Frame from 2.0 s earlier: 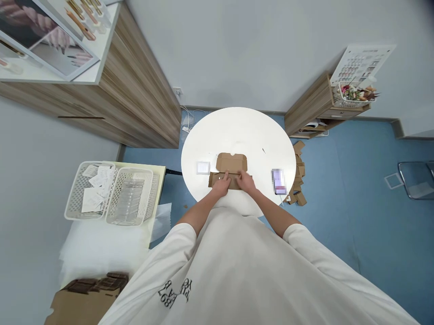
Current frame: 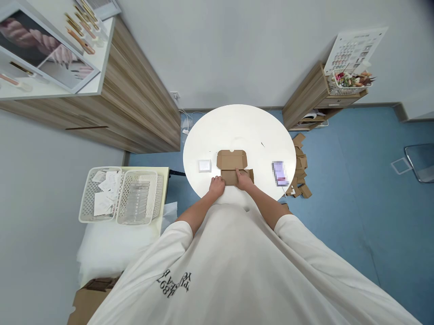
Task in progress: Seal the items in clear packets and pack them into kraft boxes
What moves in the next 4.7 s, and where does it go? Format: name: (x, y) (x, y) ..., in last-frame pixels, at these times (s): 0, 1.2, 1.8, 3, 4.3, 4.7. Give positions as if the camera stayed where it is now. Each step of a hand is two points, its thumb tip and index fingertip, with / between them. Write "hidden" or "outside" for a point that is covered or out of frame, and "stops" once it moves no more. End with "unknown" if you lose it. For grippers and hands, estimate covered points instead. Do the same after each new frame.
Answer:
left hand: (223, 186)/(223, 183) (224, 185)/(229, 172) (224, 185)/(228, 171) (224, 185)/(228, 171) (227, 186)/(230, 173) (203, 167)/(197, 164)
right hand: (235, 185)/(237, 168) (247, 181)/(246, 172) (238, 184)/(241, 176) (241, 183)/(240, 180) (243, 186)/(240, 172) (243, 186)/(240, 173)

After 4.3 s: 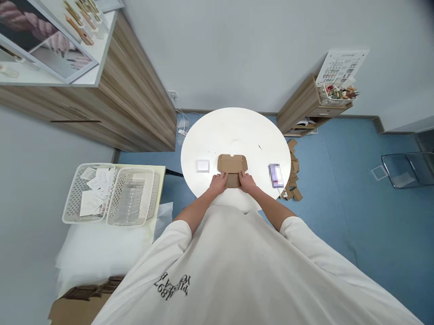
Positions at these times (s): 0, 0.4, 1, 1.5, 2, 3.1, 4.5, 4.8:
small white wrapped packet: (203, 165) (202, 165) (206, 165) (233, 179) (238, 179) (237, 176) (237, 176) hidden
left hand: (225, 187)/(228, 174) (202, 167)/(196, 164) (204, 167)/(199, 166) (229, 181)/(226, 177) (231, 183)/(232, 180) (222, 171)/(218, 165) (219, 160)/(222, 165) (223, 177)/(223, 172)
right hand: (241, 187)/(238, 173) (241, 187)/(238, 174) (241, 187)/(238, 174) (241, 187)/(238, 174) (241, 187)/(239, 174) (249, 170)/(249, 166) (253, 159)/(244, 162) (242, 175)/(241, 173)

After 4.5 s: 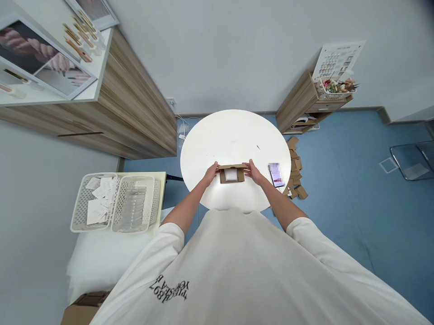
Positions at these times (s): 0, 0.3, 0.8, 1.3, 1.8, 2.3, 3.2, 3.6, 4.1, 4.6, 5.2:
brown kraft box: (232, 173) (231, 177) (231, 176) (231, 170) (231, 171) (232, 171) (231, 171) (229, 175) (228, 180) (232, 176) (277, 176)
left hand: (216, 163)/(221, 168) (222, 179)/(222, 175) (223, 187)/(223, 175) (222, 180)/(218, 164) (221, 172)/(220, 166) (221, 173)/(222, 166) (219, 174)/(217, 165) (221, 181)/(221, 173) (220, 187)/(217, 176) (225, 184)/(224, 173) (268, 185)/(266, 173)
right hand: (250, 160)/(242, 164) (240, 177)/(240, 174) (240, 184)/(241, 174) (242, 179)/(243, 165) (244, 173)/(243, 165) (245, 172)/(242, 164) (241, 173)/(246, 163) (238, 179)/(241, 169) (236, 185)/(241, 178) (240, 183)/(243, 174) (289, 184)/(289, 177)

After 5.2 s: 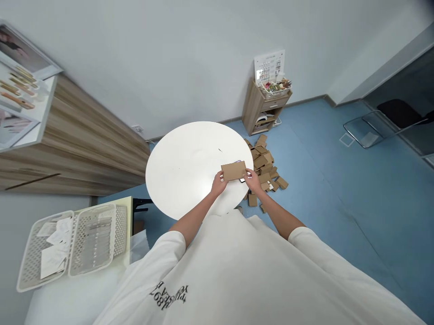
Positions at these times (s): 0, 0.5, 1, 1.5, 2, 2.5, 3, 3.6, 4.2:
brown kraft box: (234, 171) (272, 162) hidden hidden hidden hidden hidden hidden hidden
left hand: (228, 181)/(224, 171) (263, 173)/(259, 160) (258, 177)/(253, 164) (242, 181)/(236, 170) (203, 194)/(198, 185) (136, 229)/(135, 220) (100, 257)/(98, 248) (82, 243)/(81, 232) (89, 237)/(89, 226)
right hand: (244, 175)/(245, 169) (280, 166)/(283, 160) (276, 175)/(276, 170) (258, 175)/(258, 170) (220, 182)/(218, 177) (155, 213)/(155, 209) (111, 233)/(110, 230) (88, 223)/(91, 220) (88, 222)/(92, 219)

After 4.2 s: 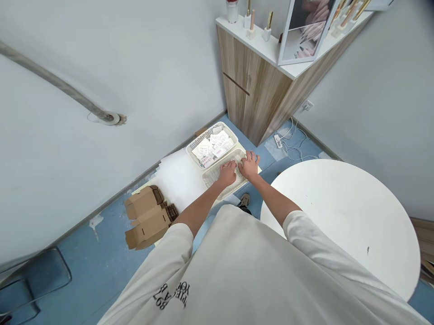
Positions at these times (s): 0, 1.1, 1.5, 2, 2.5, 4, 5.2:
clear plastic case: (237, 166) (272, 197) (293, 225) (313, 247) (308, 245) stops
left hand: (232, 174)/(239, 168) (263, 203)/(272, 193) (289, 231)/(299, 223) (310, 257)/(316, 254) (304, 257)/(307, 253) (310, 248)/(310, 243) (305, 248)/(306, 240)
right hand: (240, 164)/(241, 162) (278, 210)/(277, 207) (306, 241)/(304, 235) (319, 268)/(318, 256) (317, 266)/(316, 255) (324, 262)/(315, 254) (321, 262)/(316, 254)

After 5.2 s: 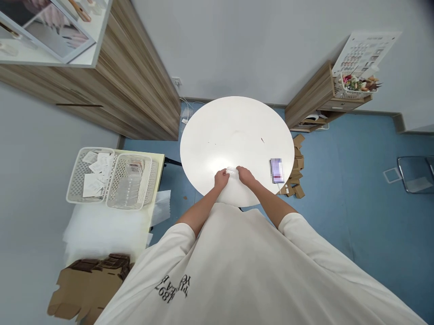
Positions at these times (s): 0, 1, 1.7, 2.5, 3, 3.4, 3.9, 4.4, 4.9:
left hand: (227, 175)/(227, 170) (228, 180)/(227, 174) (204, 185)/(203, 179) (123, 195)/(124, 187) (94, 187)/(96, 179) (97, 172)/(98, 166) (104, 168)/(107, 164) (100, 166)/(103, 165) (102, 164)/(102, 164)
right hand: (239, 173)/(236, 172) (239, 177)/(237, 174) (219, 176)/(214, 174) (133, 189)/(130, 188) (111, 182)/(110, 182) (102, 173)/(99, 173) (109, 168)/(107, 168) (110, 168)/(108, 168) (102, 163)/(111, 157)

